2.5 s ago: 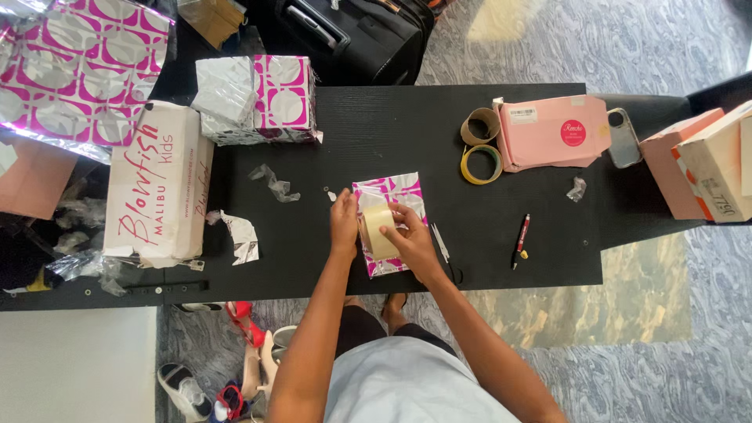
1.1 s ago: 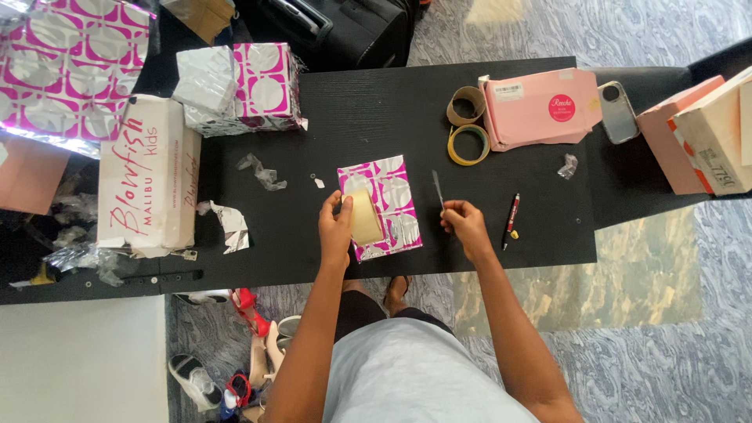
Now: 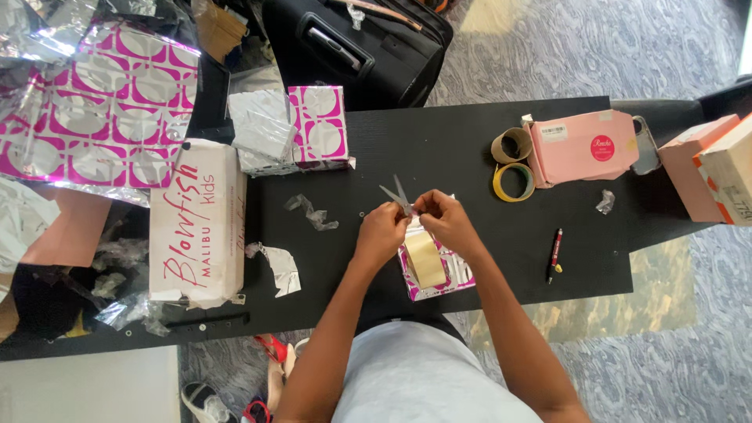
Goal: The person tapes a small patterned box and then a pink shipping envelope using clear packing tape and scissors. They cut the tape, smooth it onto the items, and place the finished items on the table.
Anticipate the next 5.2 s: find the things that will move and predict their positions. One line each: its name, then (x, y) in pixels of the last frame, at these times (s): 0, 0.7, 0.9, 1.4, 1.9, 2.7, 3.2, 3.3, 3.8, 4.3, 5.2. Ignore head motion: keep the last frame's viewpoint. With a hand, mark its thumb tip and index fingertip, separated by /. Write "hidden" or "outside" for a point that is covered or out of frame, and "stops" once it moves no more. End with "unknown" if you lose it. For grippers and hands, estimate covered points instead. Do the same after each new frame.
clear packing tape roll: (424, 258) (404, 255) (401, 254) (405, 252) (404, 252) (407, 255) stops
black-handled scissors: (405, 203) (442, 208) (447, 212) (437, 213) (429, 212) (431, 212) (431, 212) (431, 212) (433, 212) (433, 212) (439, 209)
left hand: (408, 217)/(402, 215) (393, 217)/(365, 219) (394, 220)/(368, 227) (395, 222)/(385, 222) (393, 220)/(394, 226) (400, 223)/(404, 226) stops
right hand: (421, 219)/(416, 210) (441, 213)/(441, 212) (442, 209)/(444, 217) (434, 209)/(440, 221) (426, 208)/(436, 218) (431, 210)/(435, 218) (430, 213)/(432, 218) (432, 214)/(433, 219) (437, 216)/(433, 218) (441, 218)/(435, 220) (448, 211)/(438, 213)

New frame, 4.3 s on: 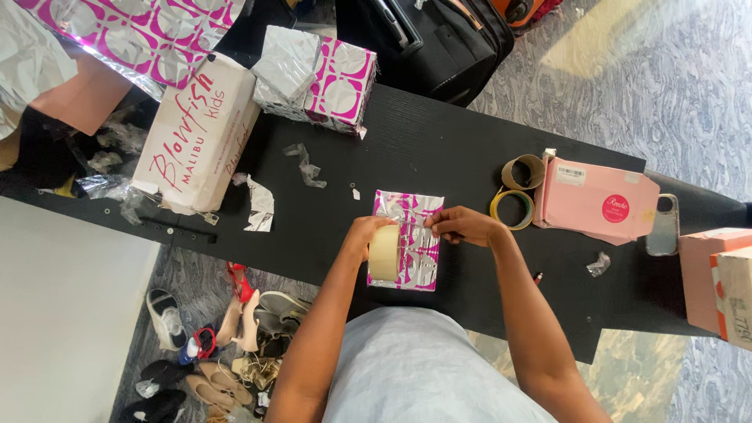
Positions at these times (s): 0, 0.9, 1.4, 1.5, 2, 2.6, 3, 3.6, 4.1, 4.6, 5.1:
black-handled scissors: (425, 220) (430, 217) (419, 204) (420, 199) (426, 183) (422, 188) (425, 189) (428, 190) (427, 194) (409, 203) (406, 198)
right hand: (432, 229)/(426, 229) (440, 224)/(432, 222) (430, 215)/(424, 208) (429, 207)/(422, 203) (440, 186)/(433, 189) (432, 191)/(428, 194) (431, 197)/(433, 198) (436, 197)/(435, 198) (433, 199)/(433, 198) (413, 206)/(417, 204) (414, 203)/(408, 197)

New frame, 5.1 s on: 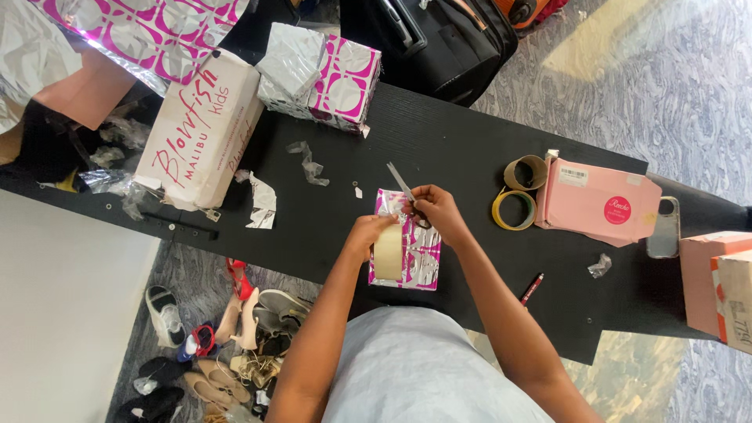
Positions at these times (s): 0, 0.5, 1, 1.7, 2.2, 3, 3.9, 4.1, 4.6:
black-handled scissors: (409, 195) (408, 198) (407, 198) (412, 194) (392, 208) (390, 209) (388, 211) (387, 210) (428, 211)
right hand: (417, 200)/(411, 194) (414, 205)/(409, 197) (412, 206)/(407, 197) (420, 198)/(413, 196) (403, 211)/(400, 211) (402, 213)/(399, 212) (400, 210)/(396, 203) (401, 207)/(397, 205) (434, 212)/(434, 218)

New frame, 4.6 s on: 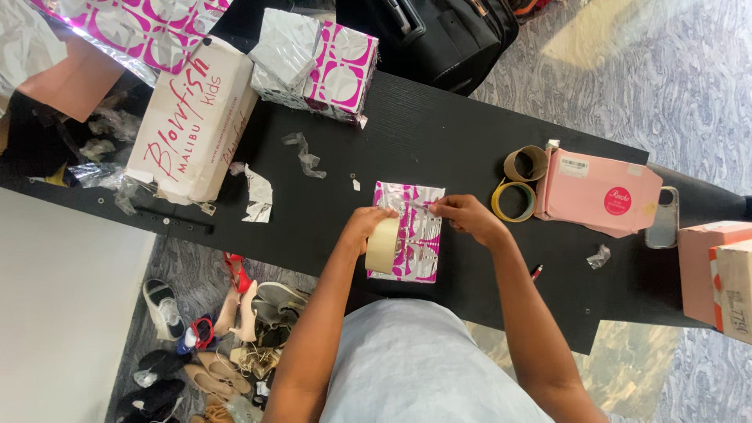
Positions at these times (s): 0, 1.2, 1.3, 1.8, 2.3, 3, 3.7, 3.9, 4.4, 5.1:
clear packing tape roll: (382, 246) (371, 259) (365, 257) (343, 258) (329, 272) (322, 262) (327, 266) (317, 262) (299, 258) (273, 258)
flat pink and silver wrapped box: (405, 233) (405, 233) (405, 233) (405, 233) (405, 233) (406, 237) (411, 234) (406, 234) (375, 201) (328, 176)
black-handled scissors: (427, 207) (423, 205) (448, 185) (444, 182) (462, 200) stops
left hand: (393, 211)/(395, 216) (384, 224)/(387, 228) (373, 226)/(375, 227) (336, 223)/(343, 225) (329, 238)/(336, 243) (331, 229)/(337, 234) (339, 233)/(344, 239) (326, 230)/(332, 235) (303, 224)/(311, 228) (268, 225)/(275, 226)
right hand: (432, 207)/(432, 213) (431, 207)/(433, 205) (458, 193)/(460, 193) (443, 189)/(442, 179) (357, 227)/(382, 194) (364, 224)/(376, 206) (408, 238)/(433, 244) (406, 238)/(423, 239) (357, 220)/(368, 210) (306, 203)/(338, 189)

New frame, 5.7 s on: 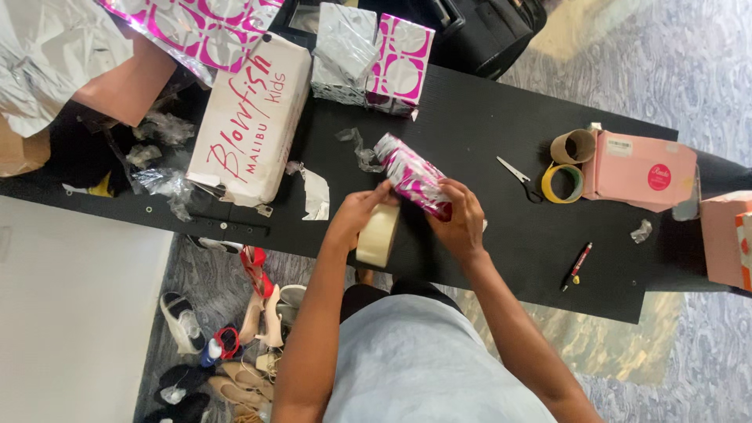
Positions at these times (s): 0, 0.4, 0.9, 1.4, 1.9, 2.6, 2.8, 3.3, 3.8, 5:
clear packing tape roll: (377, 235) (389, 230) (400, 235) (408, 232) (409, 232) (362, 239) (361, 242) (334, 250) (343, 252) (294, 269)
flat pink and silver wrapped box: (421, 180) (435, 179) (459, 182) (451, 164) (455, 164) (433, 184) (443, 170) (396, 150) (426, 162) (401, 160)
left hand: (388, 185)/(394, 204) (413, 182)/(404, 205) (426, 189)/(420, 204) (429, 189)/(428, 203) (434, 189)/(428, 202) (374, 199)/(377, 210) (368, 205)/(372, 216) (328, 205)/(340, 220) (344, 212)/(352, 220) (283, 228)/(296, 234)
right hand: (423, 205)/(442, 186) (426, 213)/(448, 194) (427, 208)/(434, 170) (445, 202)/(461, 166) (445, 209)/(445, 179) (467, 202)/(467, 192) (475, 203)/(490, 182) (430, 187)/(422, 158) (451, 205)/(441, 192) (310, 172)/(306, 150)

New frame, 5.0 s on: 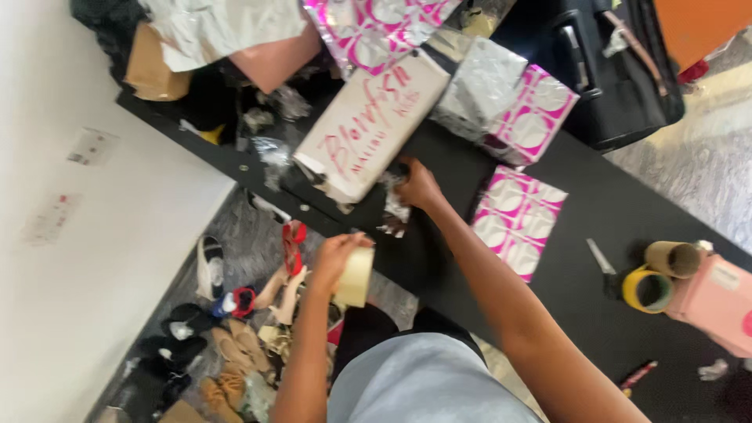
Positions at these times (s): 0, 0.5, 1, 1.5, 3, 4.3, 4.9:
clear packing tape roll: (355, 276) (323, 265) (334, 265) (392, 279) (408, 268) (390, 265) (365, 264)
flat pink and silver wrapped box: (517, 222) (517, 222) (517, 222) (541, 249) (463, 198) stops
silver foil wrapping scrap: (396, 209) (418, 209) (429, 223) (543, 260) (524, 231) (496, 280) (471, 272)
left hand: (361, 235)/(369, 244) (340, 228)/(345, 239) (359, 232)/(361, 244) (424, 250)/(423, 260) (429, 234)/(431, 242) (420, 238)/(418, 249) (398, 239)/(395, 249)
right hand: (401, 187)/(405, 165) (432, 186)/(440, 183) (462, 207)/(465, 207) (576, 228)/(568, 238) (527, 189)/(543, 181) (513, 244)/(514, 241) (502, 244)/(502, 242)

